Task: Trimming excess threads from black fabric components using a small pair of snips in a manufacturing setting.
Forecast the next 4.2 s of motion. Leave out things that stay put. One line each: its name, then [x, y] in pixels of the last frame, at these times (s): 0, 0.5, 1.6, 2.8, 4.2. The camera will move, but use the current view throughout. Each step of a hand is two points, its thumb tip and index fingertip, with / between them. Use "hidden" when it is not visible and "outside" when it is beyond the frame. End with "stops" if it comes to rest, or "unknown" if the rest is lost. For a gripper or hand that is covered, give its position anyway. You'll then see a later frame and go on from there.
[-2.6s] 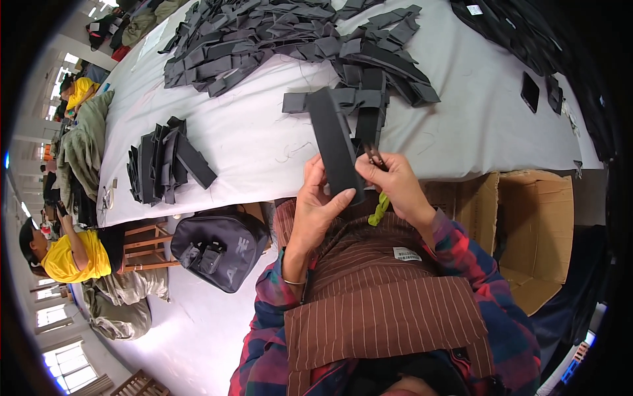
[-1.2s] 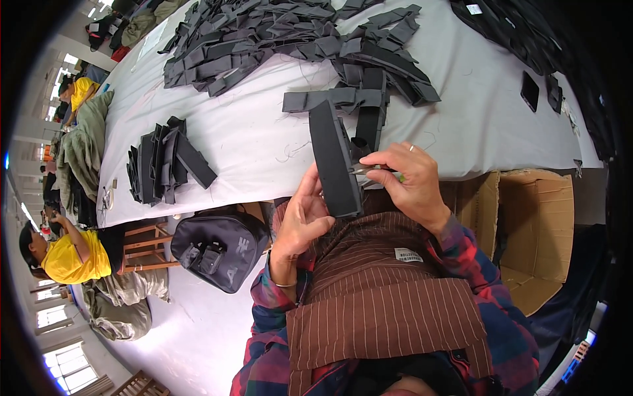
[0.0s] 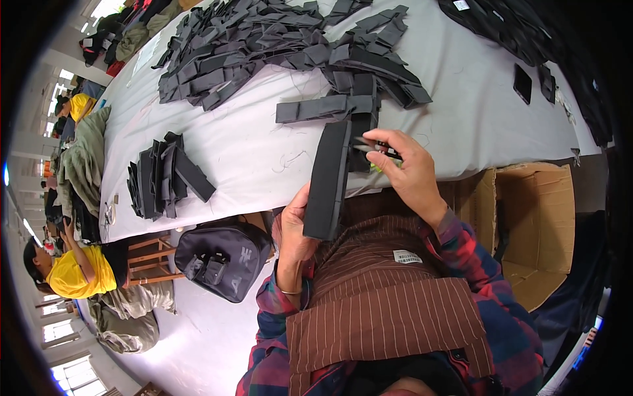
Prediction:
thread snips with green ribbon: [377, 148] [371, 151] [370, 155] [364, 161] [340, 186]
left hand: [331, 210]/[322, 175] [333, 214]/[321, 177] [332, 207]/[321, 174] [322, 202]/[308, 177] [310, 194]/[318, 200]
right hand: [370, 154]/[372, 136] [369, 157]/[367, 143] [366, 161]/[367, 152] [343, 166]/[346, 169] [334, 196]/[329, 185]

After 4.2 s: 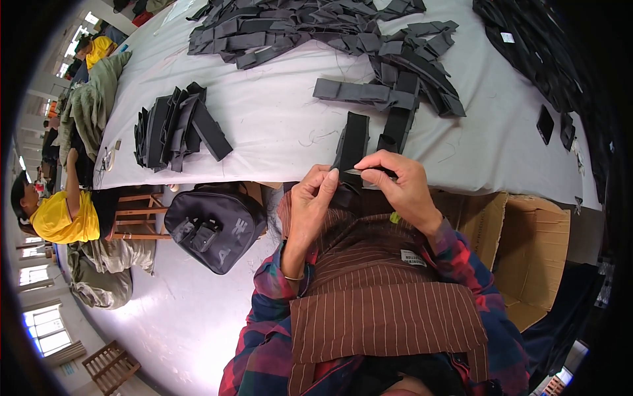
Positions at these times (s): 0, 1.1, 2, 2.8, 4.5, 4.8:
thread snips with green ribbon: [369, 172] [377, 161] [374, 177] [371, 171] [375, 170] [369, 175]
left hand: [335, 175]/[340, 183] [343, 177]/[336, 175] [339, 180]/[339, 169] [348, 185]/[342, 181] [341, 189]/[340, 176] [343, 192]/[341, 181]
right hand: [361, 181]/[359, 169] [362, 165]/[364, 161] [375, 182]/[375, 170] [372, 176]/[374, 163] [374, 172]/[378, 164] [368, 175]/[373, 169]

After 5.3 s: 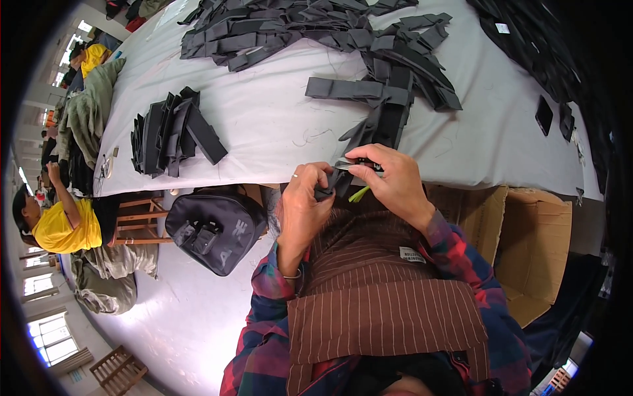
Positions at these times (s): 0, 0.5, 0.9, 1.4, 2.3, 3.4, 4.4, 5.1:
dark gray fabric strip with loops: [342, 174] [346, 177] [342, 164] [339, 161] [345, 151] [343, 172] [324, 160] [324, 159]
thread snips with green ribbon: [358, 164] [365, 166] [367, 178] [364, 182] [338, 180] [359, 166] [378, 188] [377, 186]
left hand: [329, 190]/[320, 184] [343, 193]/[337, 181] [332, 188]/[328, 188] [330, 191]/[326, 192] [338, 192]/[330, 197] [352, 208]/[343, 188] [335, 178]/[326, 166] [339, 180]/[329, 167]
right hand: [355, 168]/[354, 155] [363, 170]/[362, 158] [369, 182]/[368, 168] [363, 185]/[368, 179] [341, 180]/[348, 177] [357, 171]/[349, 157] [376, 191]/[375, 182] [375, 190]/[378, 182]

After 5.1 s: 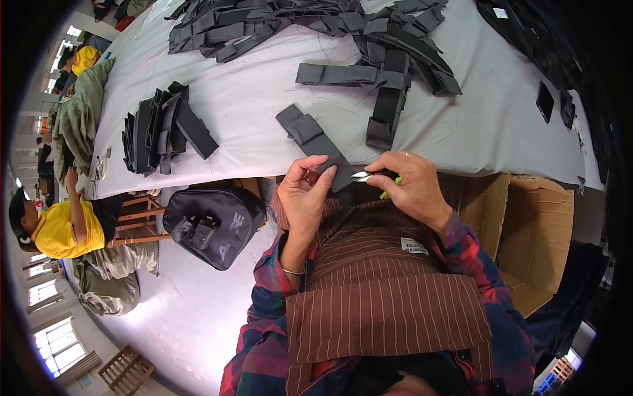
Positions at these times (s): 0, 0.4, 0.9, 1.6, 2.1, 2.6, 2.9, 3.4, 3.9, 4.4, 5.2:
dark gray fabric strip with loops: [318, 148] [320, 147] [322, 147] [323, 145] [322, 145] [325, 143] [315, 133] [339, 138] [345, 187] [350, 198] [348, 202]
thread snips with green ribbon: [375, 175] [372, 177] [361, 186] [360, 187] [369, 178] [362, 183] [377, 167] [370, 166] [399, 129] [380, 143] [384, 141]
left hand: [334, 169]/[324, 156] [336, 170]/[327, 157] [340, 171]/[334, 159] [339, 168]/[335, 159] [336, 166]/[332, 157] [339, 166]/[335, 158] [341, 167]/[318, 139] [346, 165]/[351, 136] [349, 143]/[345, 141] [345, 151]/[339, 150] [337, 157]/[332, 159]
right hand: [373, 179]/[376, 171] [372, 181]/[375, 173] [357, 189]/[366, 182] [357, 192]/[365, 183] [363, 184]/[367, 174] [358, 189]/[363, 176] [362, 166]/[359, 157] [364, 167]/[359, 151] [386, 133]/[376, 111] [376, 149]/[374, 132] [380, 144]/[374, 121]

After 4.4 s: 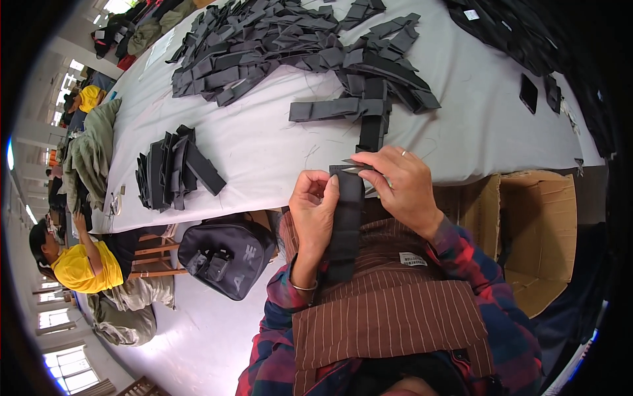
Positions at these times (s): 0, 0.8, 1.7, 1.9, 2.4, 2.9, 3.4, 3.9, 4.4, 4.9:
dark gray fabric strip with loops: [345, 220] [344, 224] [343, 223] [343, 223] [344, 224] [344, 223] [339, 226] [336, 233] [329, 230] [329, 233]
thread snips with green ribbon: [365, 167] [367, 165] [366, 173] [367, 173] [365, 176] [361, 177] [362, 219] [358, 234] [357, 228] [346, 229]
left hand: [336, 178]/[330, 178] [331, 185]/[327, 187] [330, 185]/[325, 185] [329, 184]/[324, 185] [330, 185]/[325, 186] [325, 181]/[337, 181] [336, 210]/[323, 201] [328, 229]/[311, 209] [328, 225]/[334, 218] [327, 228]/[329, 221]
right hand: [363, 174]/[358, 158] [364, 169]/[356, 149] [371, 178]/[368, 167] [374, 176]/[369, 165] [372, 177]/[365, 169] [348, 181]/[350, 177] [360, 217]/[352, 214] [358, 232]/[348, 226] [352, 240]/[345, 220] [349, 230]/[348, 224]

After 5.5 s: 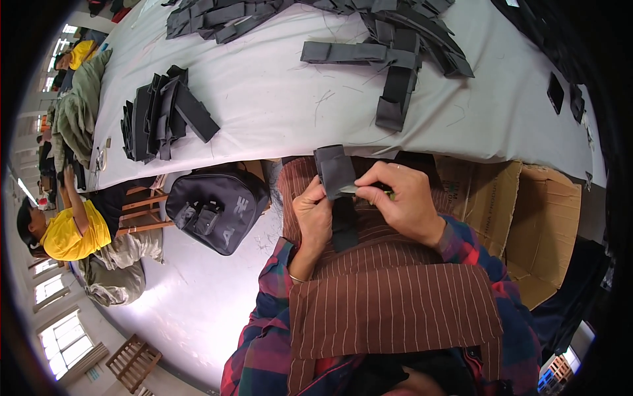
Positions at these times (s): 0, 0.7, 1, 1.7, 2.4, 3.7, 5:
dark gray fabric strip with loops: [338, 192] [343, 193] [344, 189] [345, 183] [347, 183] [310, 121] [303, 145]
thread snips with green ribbon: [360, 190] [367, 212] [361, 198] [356, 193] [371, 173] [375, 210] [362, 156]
left hand: [337, 191]/[344, 182] [329, 191]/[342, 177] [343, 203]/[346, 182] [354, 207]/[350, 200] [351, 195]/[340, 199] [315, 172]/[310, 147] [317, 161]/[266, 135]
right hand: [359, 191]/[364, 182] [363, 217]/[351, 203] [360, 201]/[357, 190] [367, 189]/[363, 183] [368, 183]/[373, 167] [373, 188]/[364, 187] [370, 160]/[367, 149]

